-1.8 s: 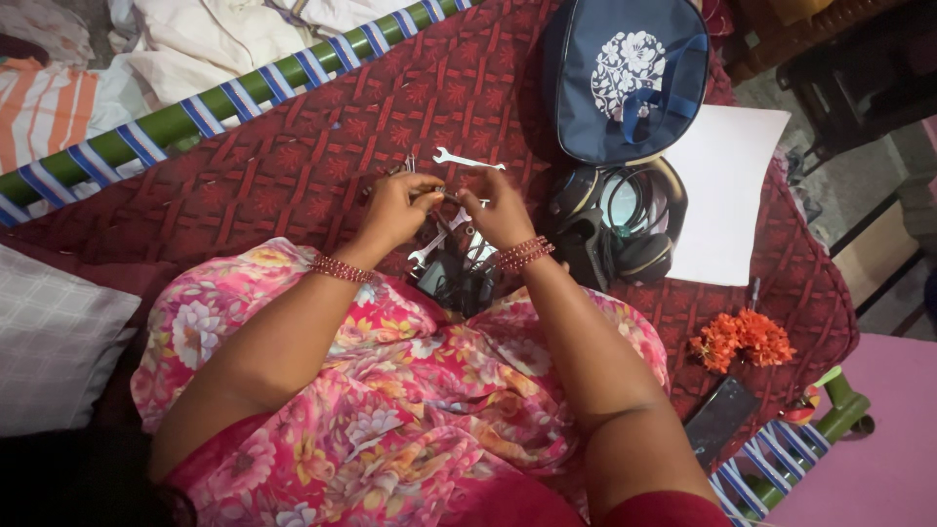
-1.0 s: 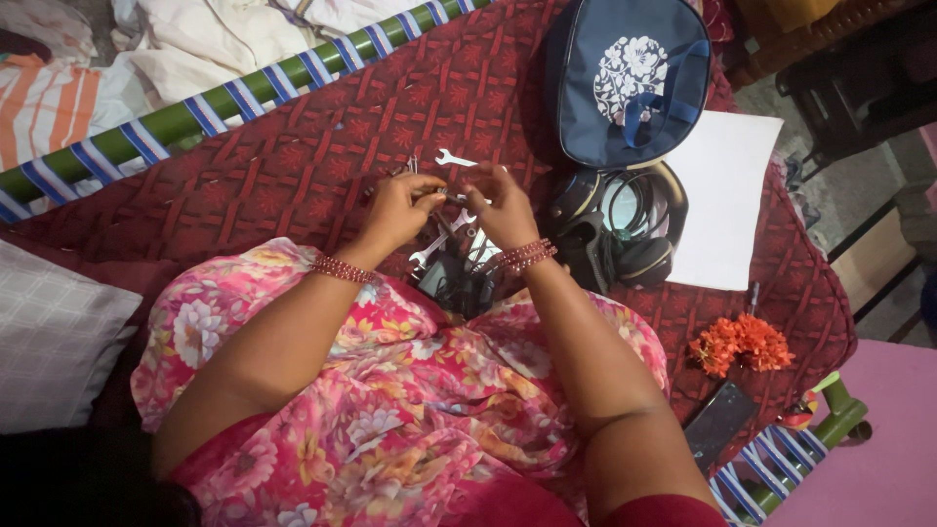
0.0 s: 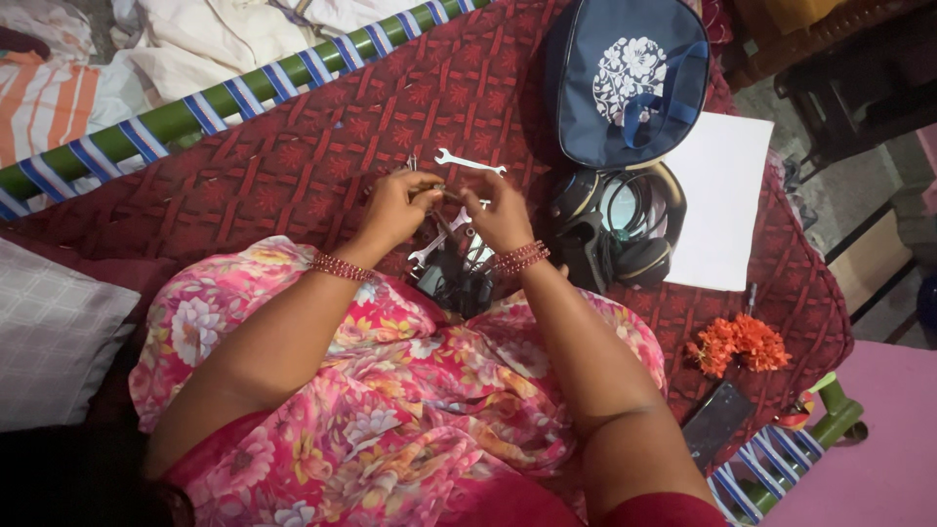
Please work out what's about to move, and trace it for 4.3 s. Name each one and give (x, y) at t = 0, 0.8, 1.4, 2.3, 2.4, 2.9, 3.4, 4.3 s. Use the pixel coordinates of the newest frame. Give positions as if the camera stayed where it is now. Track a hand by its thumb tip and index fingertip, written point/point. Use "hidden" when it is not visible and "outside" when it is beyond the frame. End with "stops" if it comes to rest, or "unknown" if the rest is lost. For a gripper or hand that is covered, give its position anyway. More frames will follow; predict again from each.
left hand: (438, 194)/(438, 179) (437, 191)/(437, 178) (438, 192)/(438, 177) (436, 190)/(436, 176) (435, 190)/(436, 176) (435, 190)/(436, 177) (434, 188)/(436, 175) (431, 170)/(426, 199)
right hand: (463, 190)/(469, 172) (469, 185)/(475, 166) (469, 185)/(474, 166) (462, 194)/(468, 172) (463, 191)/(468, 172) (468, 186)/(470, 168) (470, 184)/(473, 167) (447, 204)/(442, 190)

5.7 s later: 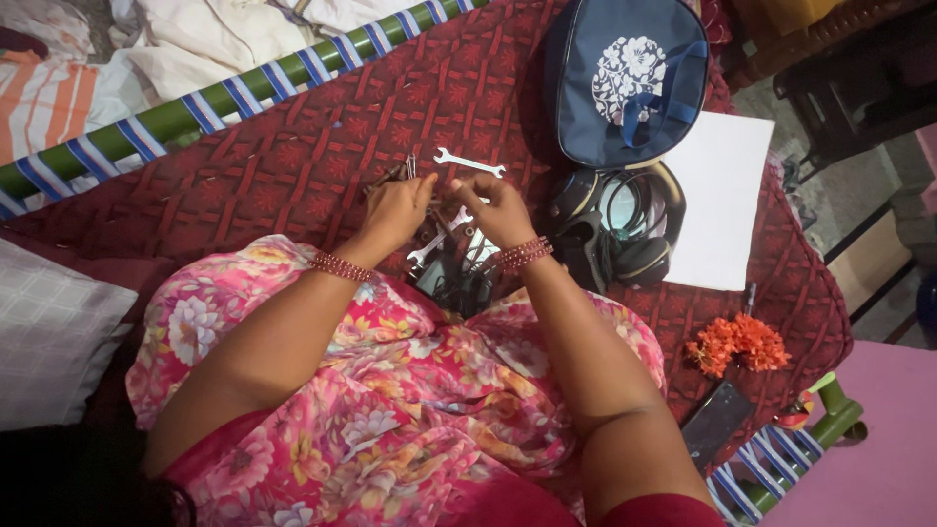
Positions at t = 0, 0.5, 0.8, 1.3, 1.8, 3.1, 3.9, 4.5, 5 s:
right hand: (452, 188)/(452, 197) (451, 198)/(452, 201) (451, 195)/(451, 196) (449, 199)/(450, 201) (449, 195)/(452, 202) (452, 202)/(450, 194) (453, 193)/(452, 184) (447, 203)/(446, 190) (447, 208)/(447, 197)

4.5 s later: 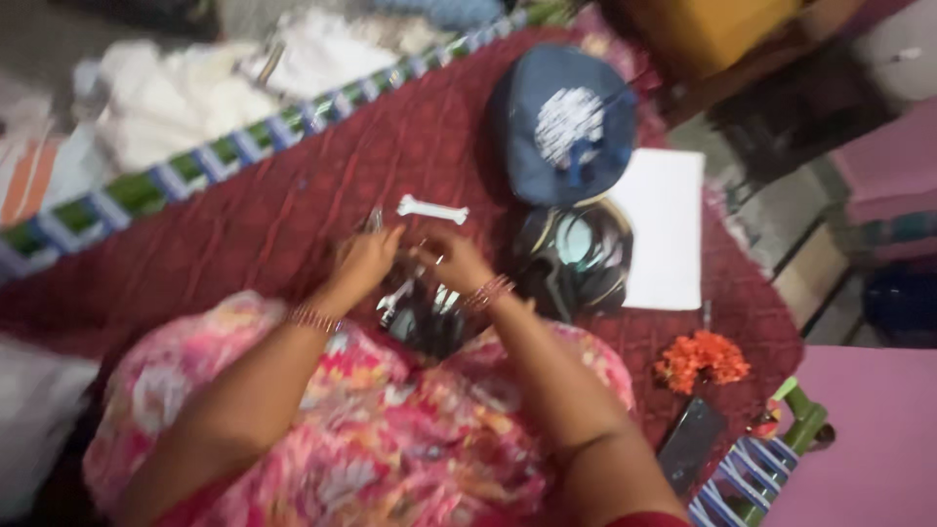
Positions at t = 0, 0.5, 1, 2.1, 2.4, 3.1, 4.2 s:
metal bolt with nut: (406, 250) (407, 260) (407, 260) (414, 250) (408, 249) (427, 243) (450, 239)
left hand: (400, 230)/(393, 244) (400, 243)/(388, 255) (400, 239)/(392, 250) (402, 233)/(392, 247) (400, 228)/(389, 244) (411, 243)/(406, 244) (432, 303)/(415, 276)
right hand: (414, 253)/(412, 241) (414, 258)/(414, 248) (418, 259)/(417, 247) (427, 241)/(426, 229) (425, 244)/(424, 237) (432, 239)/(430, 234) (461, 230)/(465, 228)

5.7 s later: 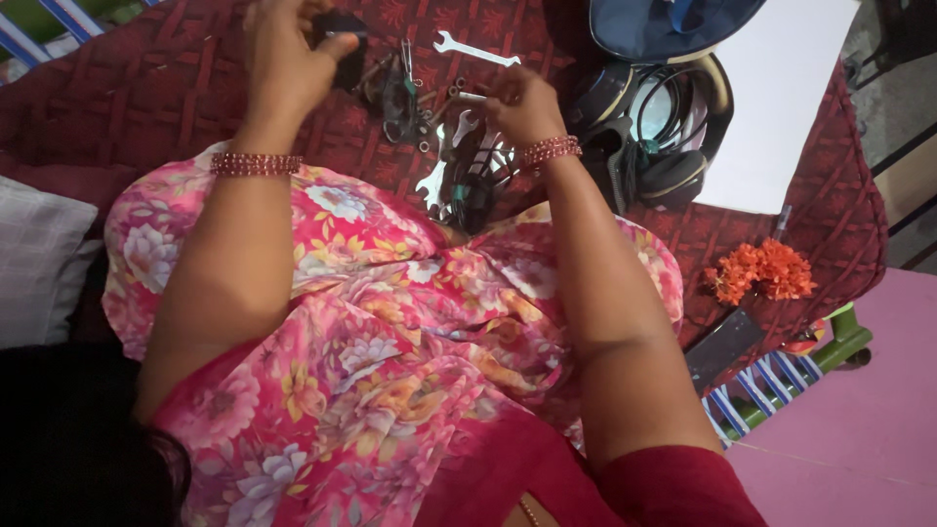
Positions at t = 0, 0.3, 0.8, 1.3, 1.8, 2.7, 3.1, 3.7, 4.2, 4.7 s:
black charger with cable: (341, 38) (334, 33) (332, 20) stops
left hand: (353, 41)/(327, 10) (347, 42)/outside (434, 134)/(442, 108) (423, 130)/(435, 123) (422, 88)/(424, 71) (448, 87)/(454, 74) (444, 84)/(448, 76) (440, 79)/(441, 76) (449, 84)/(437, 85) (436, 58)/(431, 93)
right hand: (487, 107)/(494, 95) (489, 98)/(488, 89) (452, 162)/(448, 147) (487, 134)/(483, 119) (520, 74)/(518, 66) (466, 97)/(470, 77) (463, 86)/(462, 84) (457, 86)/(462, 83) (457, 107)/(452, 127) (448, 106)/(451, 86)

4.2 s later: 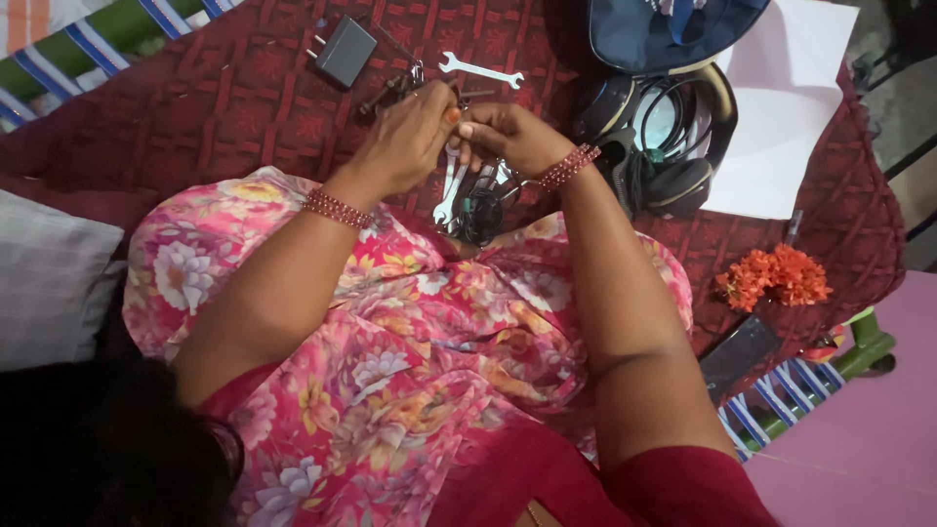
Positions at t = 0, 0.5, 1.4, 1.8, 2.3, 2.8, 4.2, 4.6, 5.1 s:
dark rusty bolt with nut: (463, 114) (450, 105) (470, 109) (454, 126) (457, 133) (457, 143) (441, 108) (435, 97) (439, 94)
left hand: (453, 107)/(442, 109) (442, 83)/(438, 115) (464, 98)/(458, 101) (458, 120)/(448, 130) (453, 132)/(444, 143) (452, 134)/(448, 141) (430, 102)/(439, 110) (428, 94)/(434, 112) (429, 93)/(433, 117)
right hand: (462, 129)/(457, 147) (453, 128)/(456, 109) (456, 123)/(467, 100) (444, 145)/(452, 118) (444, 160)/(448, 126) (449, 172)/(452, 156) (438, 120)/(435, 107) (436, 127)/(437, 94) (443, 103)/(445, 92)

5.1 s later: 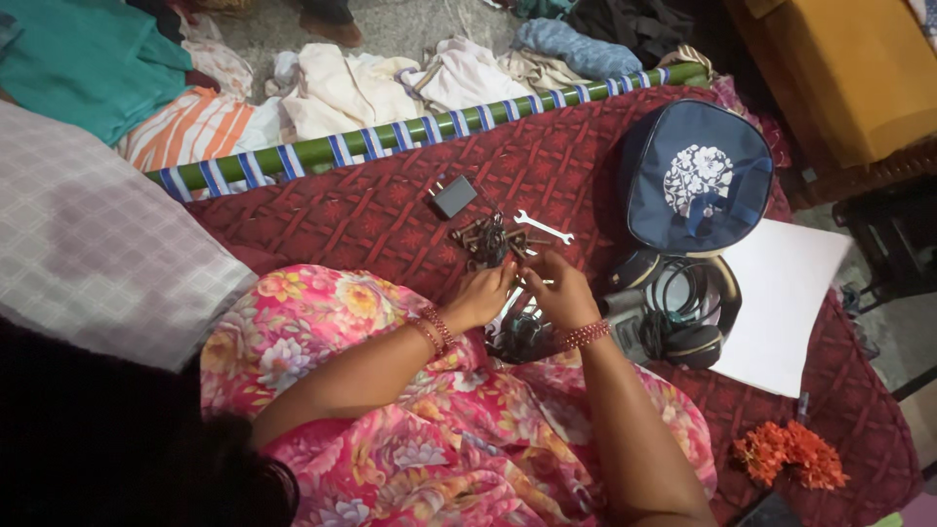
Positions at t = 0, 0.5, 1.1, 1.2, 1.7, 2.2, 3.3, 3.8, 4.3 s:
right hand: (524, 274)/(525, 267) (520, 278)/(525, 266) (517, 289)/(523, 279) (516, 289)/(521, 274) (516, 291)/(521, 281) (518, 287)/(522, 275) (529, 265)/(530, 252) stops

